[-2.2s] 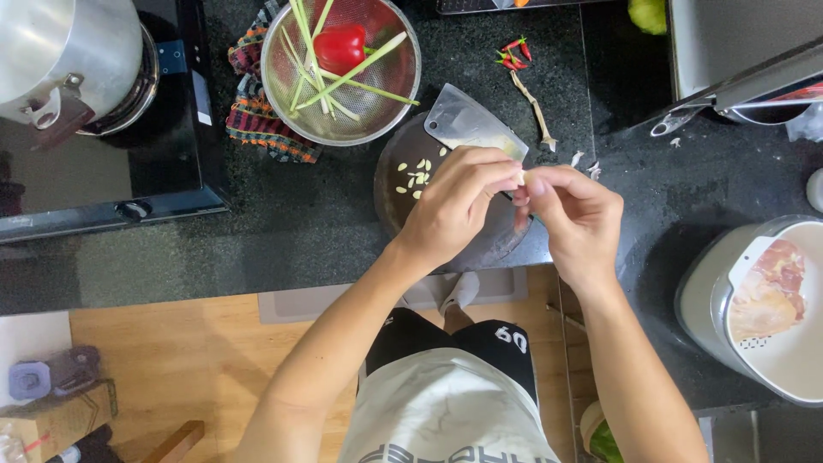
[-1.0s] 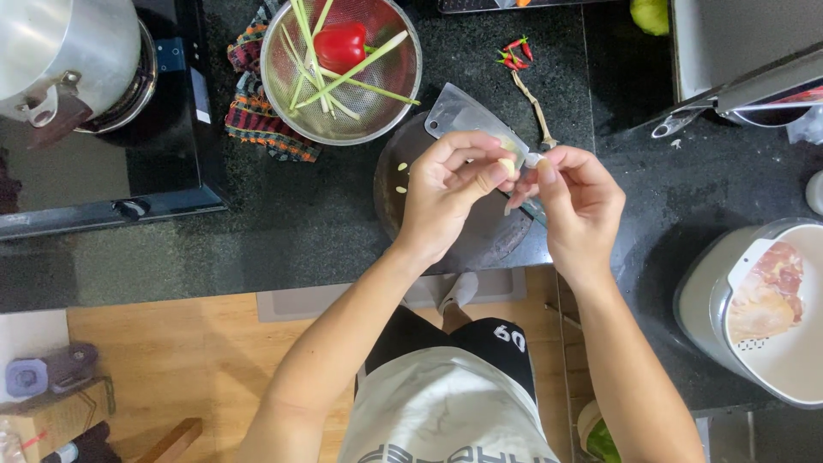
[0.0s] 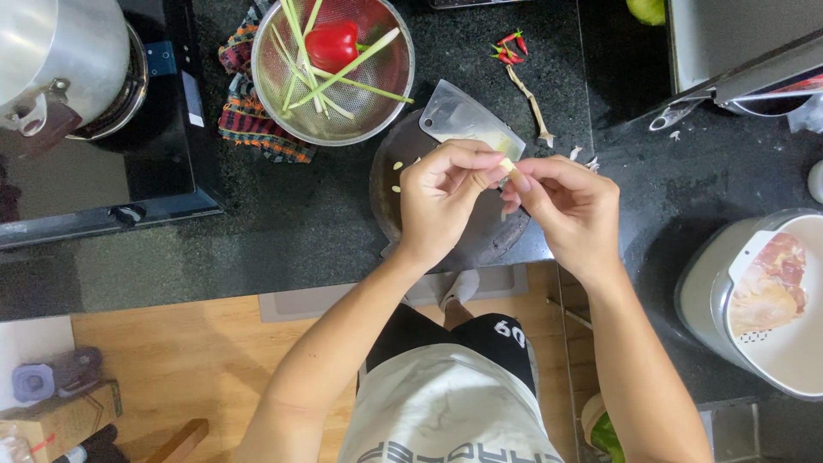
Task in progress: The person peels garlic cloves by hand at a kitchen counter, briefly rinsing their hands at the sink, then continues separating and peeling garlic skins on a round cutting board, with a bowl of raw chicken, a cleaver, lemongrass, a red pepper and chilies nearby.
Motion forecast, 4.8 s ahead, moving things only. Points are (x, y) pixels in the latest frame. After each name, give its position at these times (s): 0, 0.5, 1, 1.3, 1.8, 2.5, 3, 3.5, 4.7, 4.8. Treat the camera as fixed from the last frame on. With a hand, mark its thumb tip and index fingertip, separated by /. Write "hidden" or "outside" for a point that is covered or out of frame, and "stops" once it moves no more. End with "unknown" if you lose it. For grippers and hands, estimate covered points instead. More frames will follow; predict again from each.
garlic clove: (507, 166) (519, 159) (515, 160) (512, 153) (570, 143) hidden hidden hidden hidden hidden
papery garlic skin: hidden hidden hidden (536, 149) (617, 151) hidden hidden hidden hidden hidden
left hand: (497, 169)/(496, 159) (505, 164)/(514, 147) (500, 155)/(518, 153) (495, 154)/(513, 152) (563, 141)/(567, 139) (432, 169)/(429, 162) (435, 199)/(437, 189) (460, 222)/(461, 213) (480, 214)/(486, 201) (483, 209)/(486, 200)
right hand: (517, 179)/(509, 171) (526, 170)/(522, 167) (523, 175)/(523, 171) (542, 162)/(541, 157) (620, 157)/(622, 159) (565, 163)/(566, 146) (459, 215)/(467, 204) (483, 220)/(484, 208) (487, 214)/(490, 213) (491, 209)/(491, 208)

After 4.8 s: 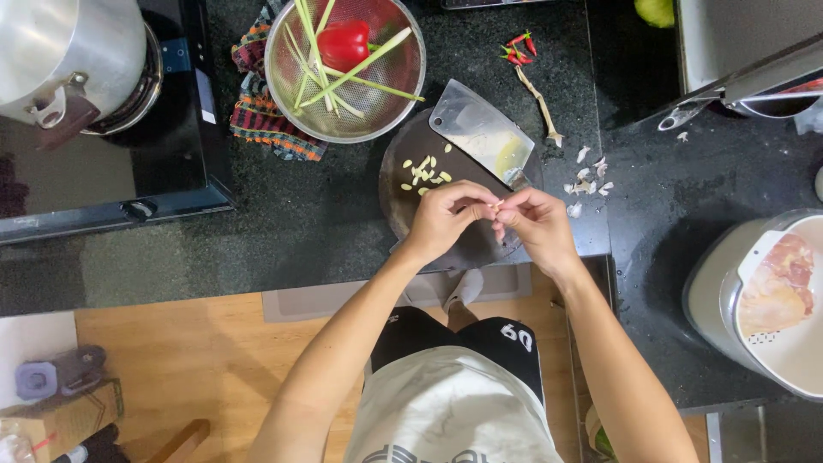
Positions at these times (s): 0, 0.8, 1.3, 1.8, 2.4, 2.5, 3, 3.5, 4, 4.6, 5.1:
garlic clove: (496, 206) (508, 185) (515, 175) (524, 177) (522, 183) (522, 184) (525, 182) (526, 181) (531, 175) (511, 169) (511, 180)
left hand: (492, 211)/(496, 202) (477, 195)/(483, 185) (508, 183)/(509, 169) (517, 182)/(519, 175) (514, 185)/(511, 179) (514, 186)/(511, 180) (516, 181)/(515, 171) (516, 182)/(515, 172) (527, 185)/(529, 163) (501, 171)/(509, 160) (504, 180)/(509, 172)
right hand: (500, 211)/(500, 210) (516, 186)/(507, 176) (522, 181)/(512, 169) (535, 187)/(531, 170) (529, 192)/(531, 180) (530, 192)/(531, 183) (538, 188)/(527, 174) (538, 190)/(529, 173) (545, 181)/(537, 172) (531, 186)/(523, 176) (525, 185)/(516, 179)

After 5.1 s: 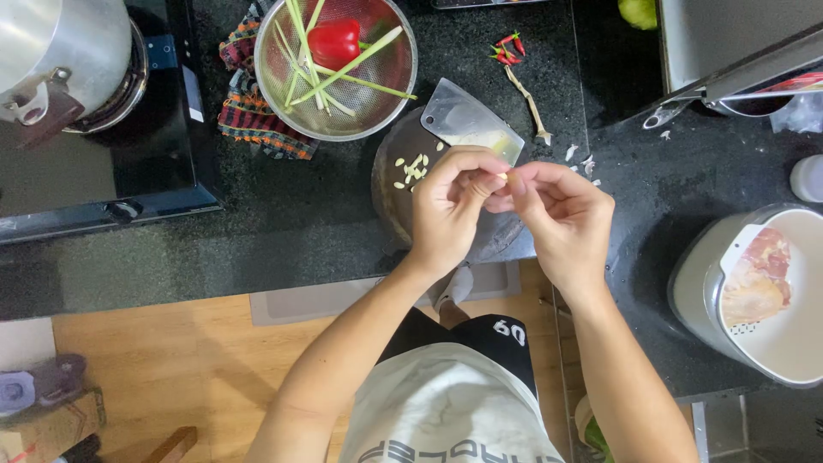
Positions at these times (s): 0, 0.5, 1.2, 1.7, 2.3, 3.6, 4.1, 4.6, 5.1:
left hand: (496, 177)/(501, 168) (489, 177)/(493, 174) (491, 172)/(497, 169) (494, 166)/(508, 170) (486, 165)/(491, 161) (482, 179)/(483, 161) (490, 179)/(493, 171) (493, 185)/(490, 173) (483, 160)/(482, 129)
right hand: (516, 181)/(508, 175) (513, 188)/(506, 169) (509, 183)/(508, 174) (518, 181)/(511, 175) (505, 171)/(503, 165) (505, 179)/(494, 179) (508, 185)/(504, 179) (500, 192)/(509, 184) (499, 178)/(505, 171)

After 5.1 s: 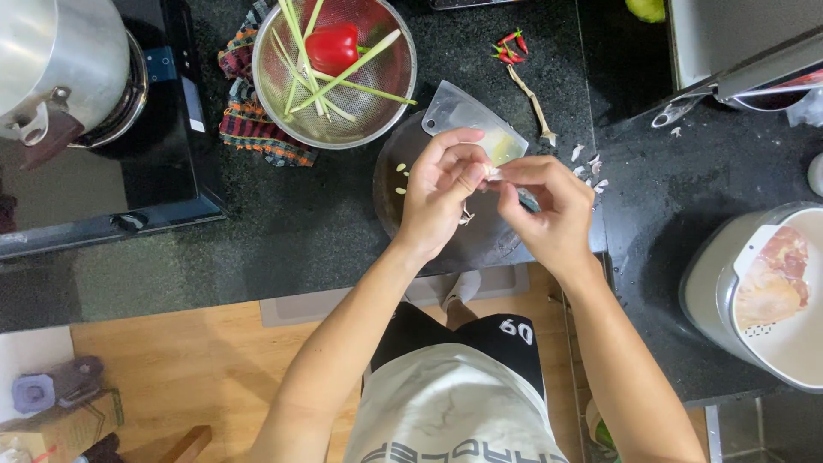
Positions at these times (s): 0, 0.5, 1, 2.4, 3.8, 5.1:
garlic clove: hidden hidden hidden hidden (462, 186) (492, 180)
left hand: (483, 169)/(482, 136) (480, 170)/(471, 154) (479, 172)/(476, 156) (494, 189)/(497, 183) (456, 198)/(461, 178) (479, 179)/(485, 173)
right hand: (500, 187)/(506, 179) (501, 186)/(492, 160) (501, 177)/(495, 167) (562, 163)/(563, 159) (471, 196)/(465, 188) (504, 191)/(497, 179)

